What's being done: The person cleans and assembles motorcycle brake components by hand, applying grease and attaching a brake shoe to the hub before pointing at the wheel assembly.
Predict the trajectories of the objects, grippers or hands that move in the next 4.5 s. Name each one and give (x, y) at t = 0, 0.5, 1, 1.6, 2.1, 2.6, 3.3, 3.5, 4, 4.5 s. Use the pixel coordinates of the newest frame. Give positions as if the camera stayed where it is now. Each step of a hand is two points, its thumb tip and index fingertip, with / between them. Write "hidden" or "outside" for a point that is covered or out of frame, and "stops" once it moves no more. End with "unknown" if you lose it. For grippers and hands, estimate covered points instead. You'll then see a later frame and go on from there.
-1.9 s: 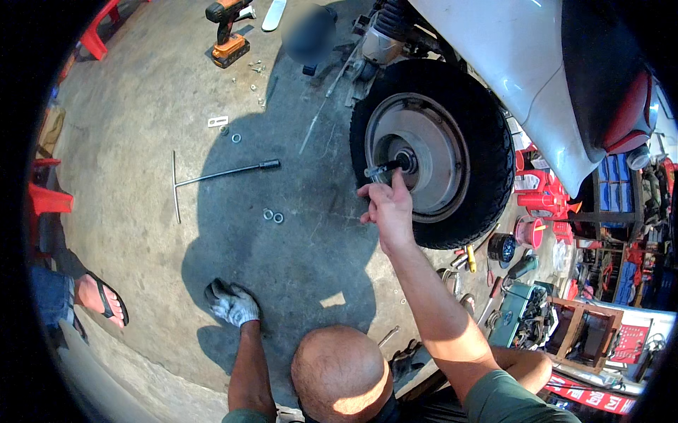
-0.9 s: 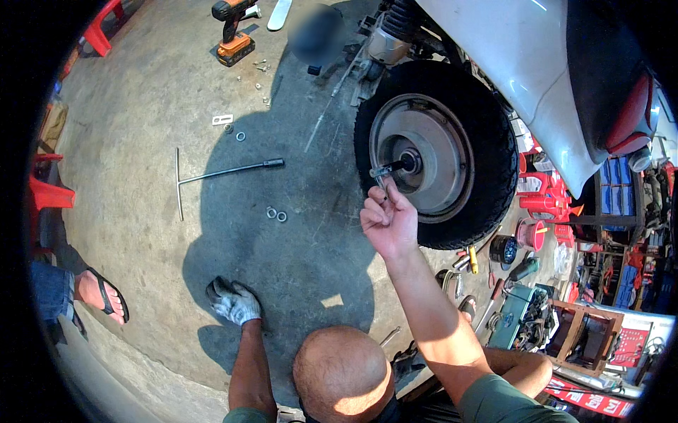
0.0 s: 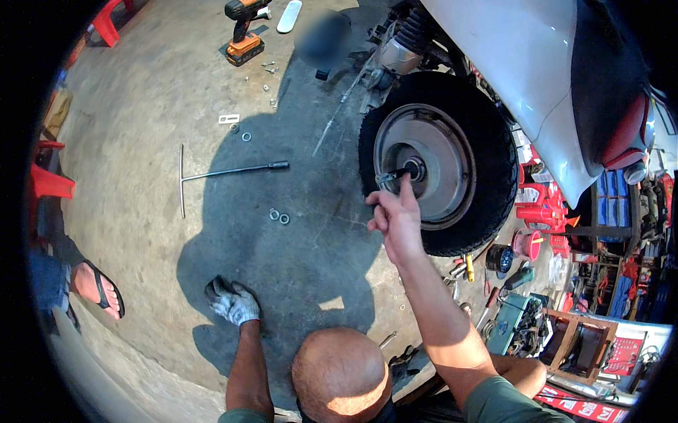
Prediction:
left hand: (232, 284)/(213, 279) (233, 284)/(214, 280) (233, 284)/(215, 279) (232, 284)/(213, 280) (229, 283)/(211, 278) (221, 279)/(207, 274) (307, 287)/(302, 281) (360, 284)/(356, 279) (397, 309)/(393, 304) (423, 315)/(418, 308)
right hand: (381, 196)/(404, 177) (397, 195)/(405, 163) (388, 205)/(389, 185) (399, 187)/(395, 173) (395, 192)/(385, 184) (420, 294)/(404, 277) (476, 310)/(469, 301) (470, 317)/(463, 308) (480, 308)/(476, 298) (488, 344)/(488, 335)

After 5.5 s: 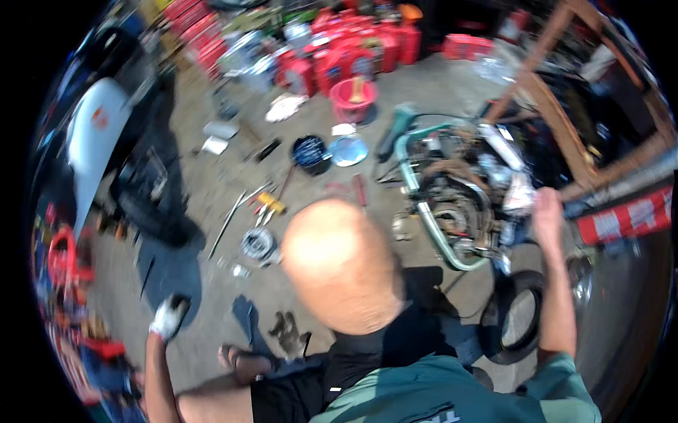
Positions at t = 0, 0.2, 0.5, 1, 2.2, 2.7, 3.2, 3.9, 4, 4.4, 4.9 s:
round metal drum brake assembly: (258, 245) (258, 245) (258, 245) (258, 245) (265, 254) stops
dirty white and blue rag: (518, 195) (518, 195) (362, 154) (307, 242) (290, 240) (302, 231) (283, 249) (286, 243) (283, 239) (287, 241) (278, 241)
left hand: (184, 303)/(185, 300) (177, 304)/(176, 299) (175, 292)/(173, 287) (248, 250)/(241, 255) (258, 259)/(267, 251) (263, 262)/(273, 254) (264, 258)/(269, 253) (268, 256)/(269, 255) (266, 255)/(266, 254) (270, 258)/(273, 255) (269, 259)/(272, 252)
right hand: (537, 194)/(537, 194) (549, 143)/(544, 146) (382, 102)/(379, 105) (308, 231)/(311, 230) (284, 236)/(285, 229) (275, 251)/(273, 243) (277, 246)/(273, 239) (287, 243)/(286, 236) (282, 240)/(282, 233) (287, 242)/(288, 234) (278, 245)/(280, 240)

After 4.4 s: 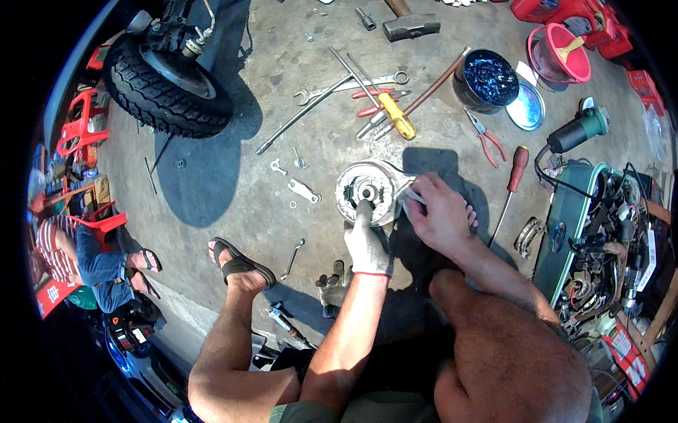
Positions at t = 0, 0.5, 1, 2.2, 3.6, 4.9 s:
dirty white and blue rag: (409, 195) (395, 189) (433, 202) (433, 198) (433, 198) (412, 177)
round grease can lid: (525, 107) (525, 107) (525, 107) (533, 96) (486, 64) (501, 44)
left hand: (367, 201)/(369, 190) (364, 200)/(369, 187) (369, 198)/(336, 185) (360, 202)/(333, 189) (376, 199)/(350, 186) (376, 202)/(353, 186)
right hand: (411, 200)/(416, 189) (395, 198)/(400, 191) (439, 191)/(440, 184) (550, 98)/(556, 92) (472, 63)/(480, 34) (408, 182)/(412, 160)

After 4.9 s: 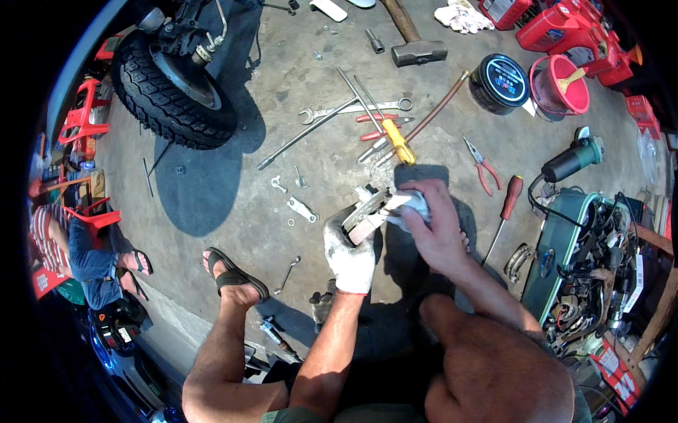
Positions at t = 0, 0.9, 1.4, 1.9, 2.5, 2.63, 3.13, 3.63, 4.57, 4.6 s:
dirty white and blue rag: (409, 207) (399, 214) (390, 231) (402, 207) (393, 215) (405, 205) (419, 204) (372, 195) (394, 191) (389, 192)
left hand: (371, 227)/(349, 211) (378, 227)/(360, 214) (372, 226)/(354, 211) (374, 227)/(352, 210) (374, 228)/(354, 211) (373, 230)/(350, 213) (369, 222)/(352, 213) (375, 226)/(362, 219) (370, 220)/(367, 215) (371, 221)/(368, 215)
right hand: (404, 211)/(409, 190) (401, 217)/(397, 203) (397, 231)/(388, 217) (400, 210)/(401, 194) (400, 219)/(392, 205) (406, 207)/(404, 194) (415, 202)/(417, 191) (377, 213)/(376, 200) (392, 201)/(396, 183) (387, 200)/(390, 183)

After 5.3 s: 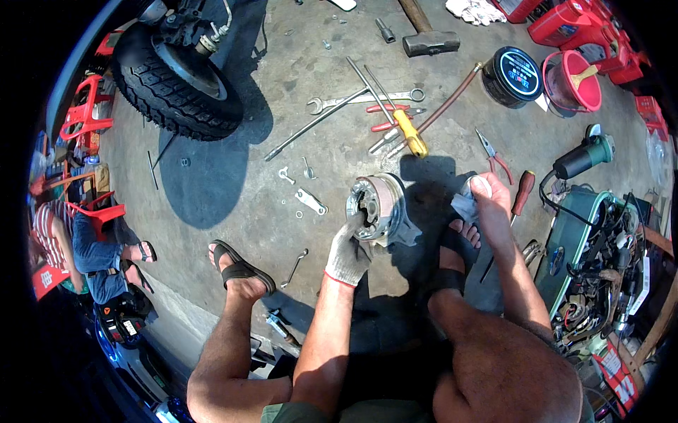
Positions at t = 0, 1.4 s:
round metal drum brake assembly: (379, 208) (371, 229)
dirty white and blue rag: (468, 200) (478, 190)
right hand: (474, 179)/(471, 187) (406, 231)/(401, 256)

